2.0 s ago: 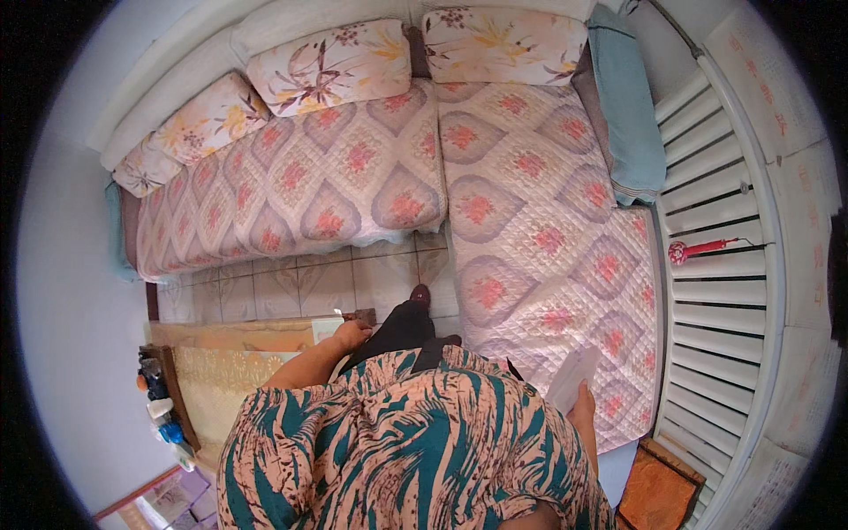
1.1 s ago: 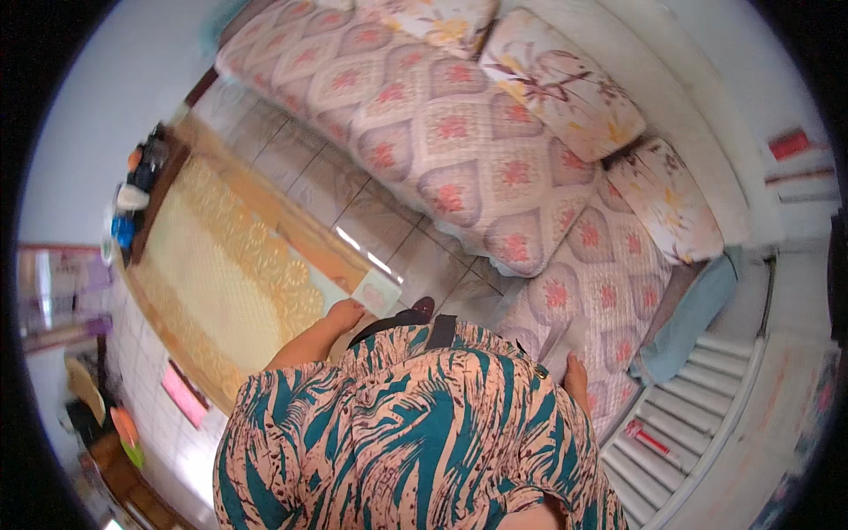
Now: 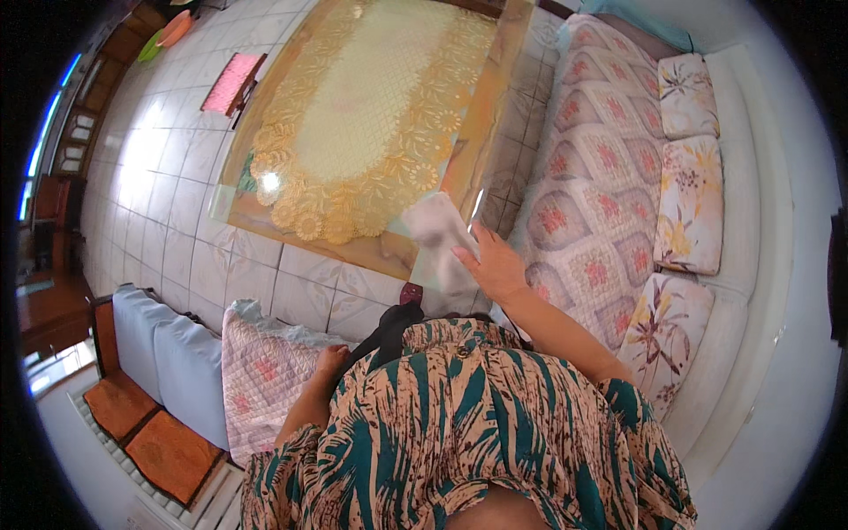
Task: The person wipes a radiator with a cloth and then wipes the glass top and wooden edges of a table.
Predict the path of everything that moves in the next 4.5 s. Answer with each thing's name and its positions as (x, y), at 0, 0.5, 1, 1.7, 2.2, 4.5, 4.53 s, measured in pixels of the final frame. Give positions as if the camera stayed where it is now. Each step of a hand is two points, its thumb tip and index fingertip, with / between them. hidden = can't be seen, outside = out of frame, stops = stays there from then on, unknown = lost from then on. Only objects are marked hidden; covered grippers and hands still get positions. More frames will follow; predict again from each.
folded pale gray cloth: (441, 241) (373, 196) (373, 196) (321, 227) (307, 194) (284, 208) (276, 217)
left hand: (346, 353)/(346, 348) (355, 306)/(356, 308) (385, 314)/(379, 311) (422, 278)/(403, 282) (399, 287)/(375, 286) (436, 182)/(441, 171) (436, 181)/(440, 171)
right hand: (459, 249)/(476, 227) (491, 264)/(495, 260) (420, 201)/(422, 192) (301, 255)/(273, 227) (283, 220)/(265, 215) (283, 220)/(258, 226) (274, 229)/(252, 236)

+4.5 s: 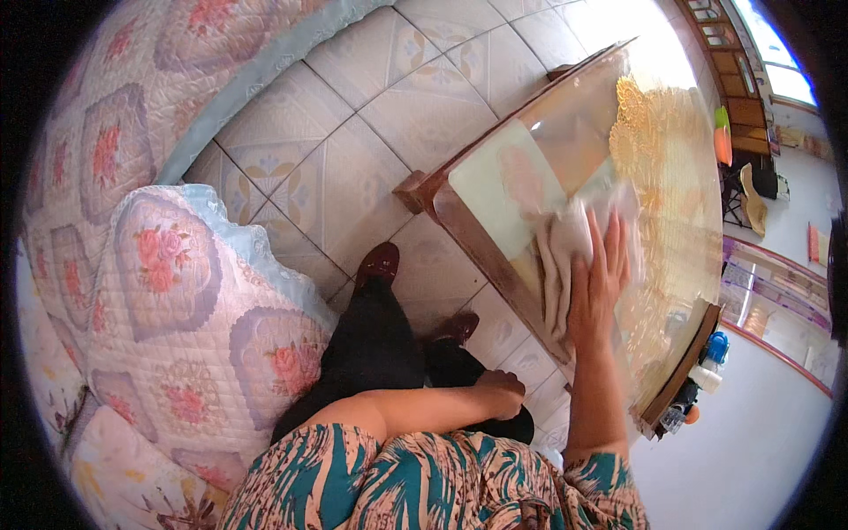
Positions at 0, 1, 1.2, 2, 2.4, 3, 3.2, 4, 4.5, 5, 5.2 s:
folded pale gray cloth: (583, 254) (587, 302) (619, 391) (652, 291) (610, 391) (559, 221) (518, 186) (523, 134) (458, 160) (404, 175) (414, 176)
left hand: (512, 406)/(510, 397) (496, 402)/(490, 382) (493, 403)/(485, 387) (491, 397)/(481, 380) (496, 399)/(489, 383) (540, 339)/(546, 330) (523, 317)/(523, 300) (538, 203)/(567, 162) (440, 186)/(451, 160) (415, 181)/(410, 177) (418, 181)/(418, 182)
right hand: (583, 257)/(598, 217) (570, 322)/(595, 294) (616, 388)/(624, 386) (650, 291)/(662, 279) (601, 389)/(620, 385) (514, 249)/(548, 199) (540, 216)/(578, 168) (574, 263)/(612, 240) (583, 273)/(618, 245) (590, 279)/(621, 248) (588, 280)/(621, 250)

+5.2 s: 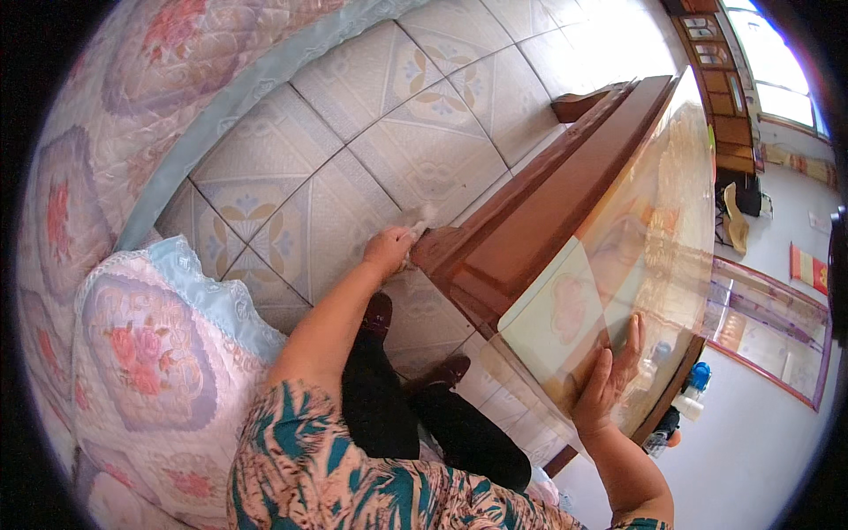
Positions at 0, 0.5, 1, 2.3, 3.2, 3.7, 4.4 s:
folded pale gray cloth: (409, 231) (564, 193) (562, 180) (434, 220) (391, 249) (395, 248) (460, 451)
left hand: (413, 235)/(411, 234) (562, 196)/(576, 179) (569, 197)/(584, 166) (419, 229)/(431, 223) (408, 245)/(406, 246) (411, 257)/(429, 258) (449, 446)/(477, 398)
right hand: (608, 352)/(636, 318) (608, 353)/(637, 319) (606, 356)/(636, 319) (612, 358)/(638, 322) (614, 360)/(638, 324) (592, 341)/(630, 311) (520, 441)/(535, 393)

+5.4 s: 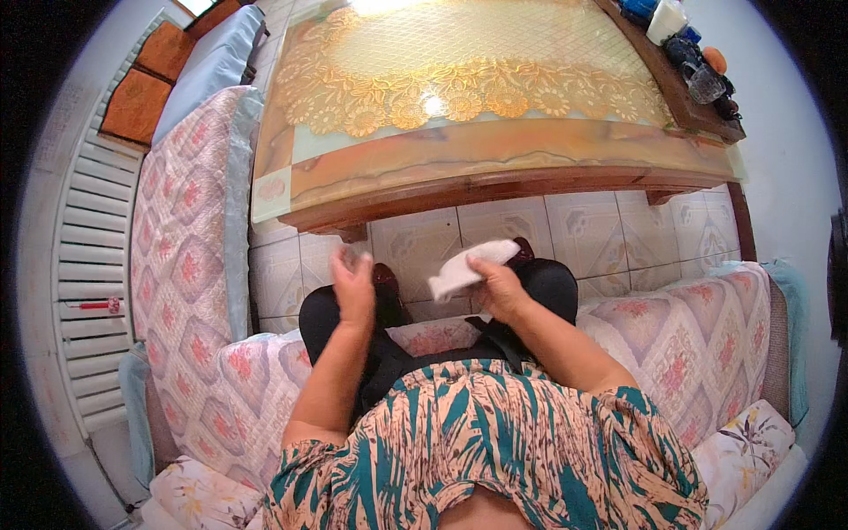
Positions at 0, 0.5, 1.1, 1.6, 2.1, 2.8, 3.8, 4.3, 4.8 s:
folded pale gray cloth: (470, 266) (481, 218) (449, 226) (426, 231) (435, 227) hidden (449, 216) (562, 192) (404, 208)
left hand: (364, 256)/(343, 244) (344, 167)/(322, 145) (349, 166)/(328, 139) (345, 163)/(323, 140) (347, 160)/(324, 136) (364, 156)/(344, 127) (408, 144)/(400, 105) (464, 145)/(471, 104) unknown
right hand: (470, 257)/(459, 257) (467, 219)/(475, 214) (301, 255)/(305, 238) (421, 236)/(430, 222) (421, 239)/(436, 231) (373, 258)/(375, 252) (451, 194)/(450, 192) (552, 187)/(551, 195) (412, 198)/(416, 191)

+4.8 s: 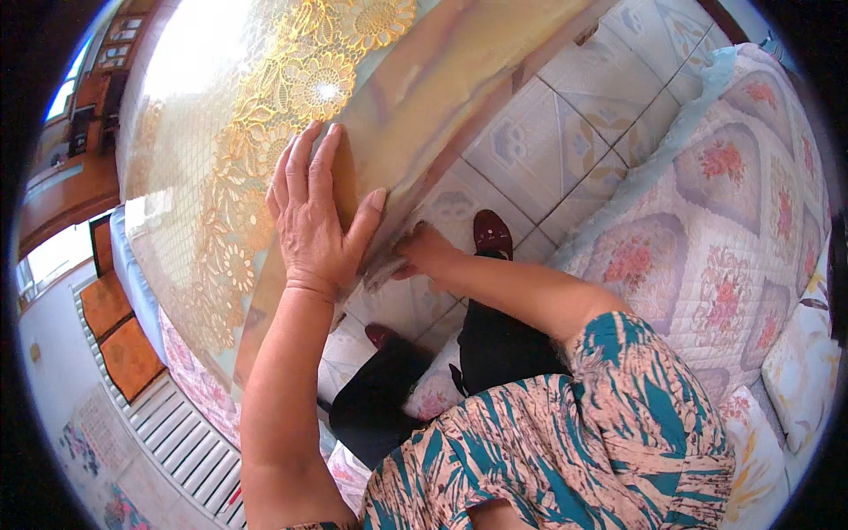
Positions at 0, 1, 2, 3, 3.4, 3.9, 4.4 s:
folded pale gray cloth: (388, 262) (354, 308) (561, 49) (558, 32) (567, 27) outside (585, 37)
right hand: (385, 249)/(384, 231) (334, 347)/(328, 330) (545, 52)/(558, 39) (533, 33)/(554, 36) (547, 27)/(569, 33) outside (577, 32)/(582, 26)

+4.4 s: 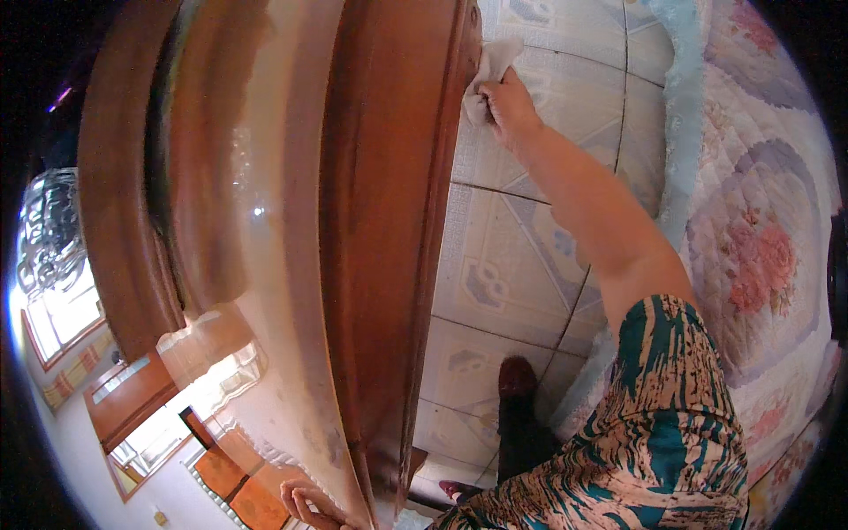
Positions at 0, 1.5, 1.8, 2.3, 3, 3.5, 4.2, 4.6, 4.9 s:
folded pale gray cloth: (490, 77) (453, 276) (439, 374) (347, 343) outside outside (351, 276) (276, 247) (261, 224)
left hand: (345, 516)/(299, 483) (364, 464)/(313, 436) (370, 439)/(321, 416) (373, 430)/(323, 411) (380, 441)/(330, 418) (386, 454)/(335, 427) (380, 426)/(327, 406) (383, 434)/(328, 412) (388, 439)/(332, 417)
right hand: (476, 81)/(477, 62) (447, 303)/(456, 261) (439, 375)/(437, 346) (406, 386)/(350, 374) outside outside (360, 314)/(309, 296) (292, 301)/(249, 277) (264, 267)/(231, 243)

